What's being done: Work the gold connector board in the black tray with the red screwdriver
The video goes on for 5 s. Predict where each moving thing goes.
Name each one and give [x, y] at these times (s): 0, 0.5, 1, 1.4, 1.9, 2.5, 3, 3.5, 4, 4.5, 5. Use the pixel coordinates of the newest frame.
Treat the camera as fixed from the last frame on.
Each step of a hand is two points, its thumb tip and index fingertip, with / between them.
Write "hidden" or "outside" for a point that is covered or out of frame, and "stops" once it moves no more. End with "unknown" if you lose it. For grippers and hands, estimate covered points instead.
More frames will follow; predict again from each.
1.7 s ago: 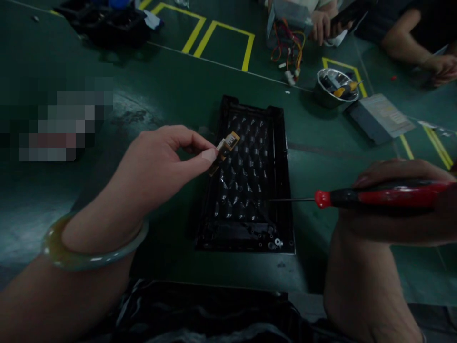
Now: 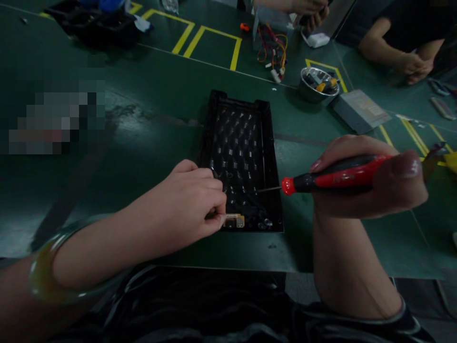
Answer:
red and black screwdriver: [328, 178] [326, 177] [323, 178] [320, 177] [287, 175] [313, 164] [320, 158] [322, 167] [315, 169] [312, 171] [310, 171]
left hand: [222, 211]/[213, 221] [225, 212]/[216, 221] [226, 214]/[216, 223] [227, 217]/[221, 222] [206, 143]/[204, 145] [202, 186]/[229, 174] [215, 190]/[226, 184] [209, 194]/[216, 192] [212, 189]/[218, 190] [211, 203]/[214, 203] [208, 206]/[209, 208]
right hand: [405, 152]/[322, 178] [400, 146]/[320, 171] [415, 152]/[318, 178] [401, 144]/[312, 169] [363, 142]/[286, 163] [404, 129]/[325, 153] [405, 128]/[360, 138] [419, 143]/[384, 137] [396, 140]/[350, 142] [389, 132]/[334, 161] [388, 131]/[324, 164]

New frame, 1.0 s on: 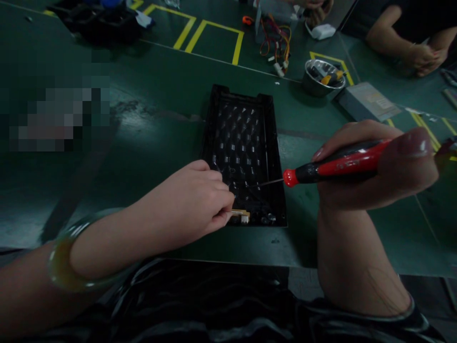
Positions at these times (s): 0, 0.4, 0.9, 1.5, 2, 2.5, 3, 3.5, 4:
red and black screwdriver: [330, 167] [326, 167] [291, 166] [319, 155] [326, 150] [328, 157] [320, 161] [318, 162] [315, 162]
left hand: [229, 208]/[219, 217] [230, 211]/[224, 217] [209, 137]/[207, 139] [205, 180]/[232, 168] [218, 183]/[229, 177] [211, 188]/[218, 186] [215, 183]/[221, 184] [214, 196]/[217, 197] [211, 200]/[212, 202]
right hand: [433, 132]/[324, 169] [417, 127]/[317, 160] [374, 126]/[290, 154] [419, 114]/[332, 143] [420, 114]/[370, 125] [437, 126]/[397, 121] [409, 127]/[359, 130] [401, 118]/[341, 150] [400, 117]/[331, 154]

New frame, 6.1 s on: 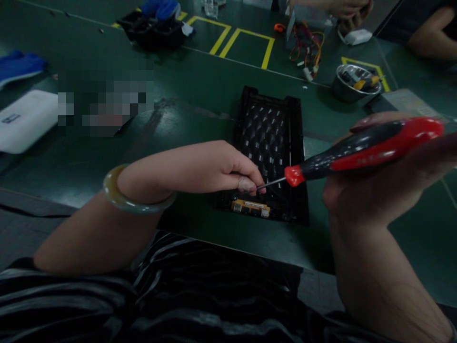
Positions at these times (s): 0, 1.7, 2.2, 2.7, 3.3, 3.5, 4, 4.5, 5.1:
red and black screwdriver: [346, 156] [335, 154] hidden hidden [356, 139] [368, 120] [338, 121] [356, 118] [368, 119]
left hand: [253, 185]/[264, 192] [248, 189]/[256, 195] [238, 195]/[248, 198] [235, 193]/[250, 194] [238, 194]/[246, 196] [237, 193]/[247, 190] [245, 165]/[248, 164] [251, 169]/[261, 158] [254, 173]/[255, 168]

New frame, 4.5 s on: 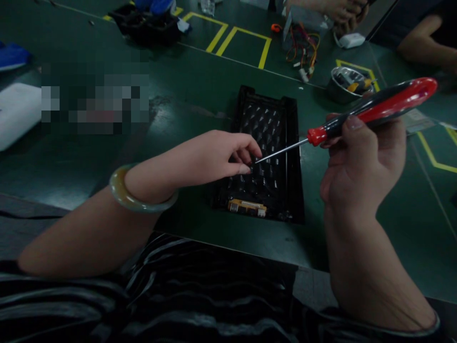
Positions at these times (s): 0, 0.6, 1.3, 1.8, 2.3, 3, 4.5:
red and black screwdriver: [350, 119] [361, 120] [386, 129] [413, 139] [396, 148] [381, 159] [385, 148]
left hand: [248, 169]/[258, 157] [250, 173]/[251, 168] [265, 198]/[263, 199] [264, 199]/[261, 199] [267, 190]/[267, 194] [264, 196]/[263, 200] [264, 196]/[264, 200]
right hand: [348, 127]/[364, 118] [356, 130]/[380, 118] unknown

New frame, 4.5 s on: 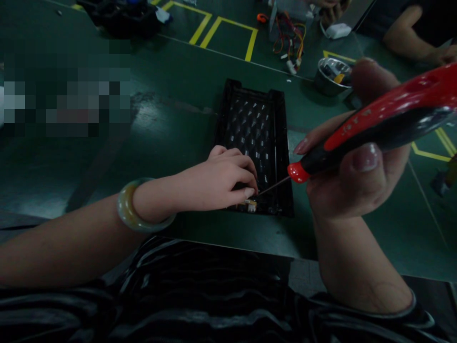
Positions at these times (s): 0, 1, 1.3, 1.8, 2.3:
right hand: [354, 154]/[368, 91] [336, 172]/[384, 94] [340, 179]/[353, 110] [330, 169]/[356, 93] [307, 174]/[344, 93]

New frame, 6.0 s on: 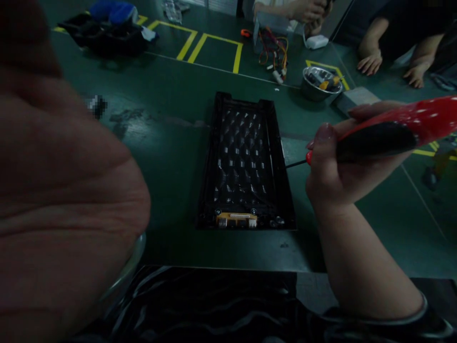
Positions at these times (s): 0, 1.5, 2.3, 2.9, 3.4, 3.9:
red and black screwdriver: [368, 140] [368, 143] outside outside outside outside
right hand: [319, 137]/[372, 113] [309, 140]/[350, 118] [380, 138]/[431, 124] [438, 137]/[456, 128] [438, 134]/outside [405, 135]/[438, 127]

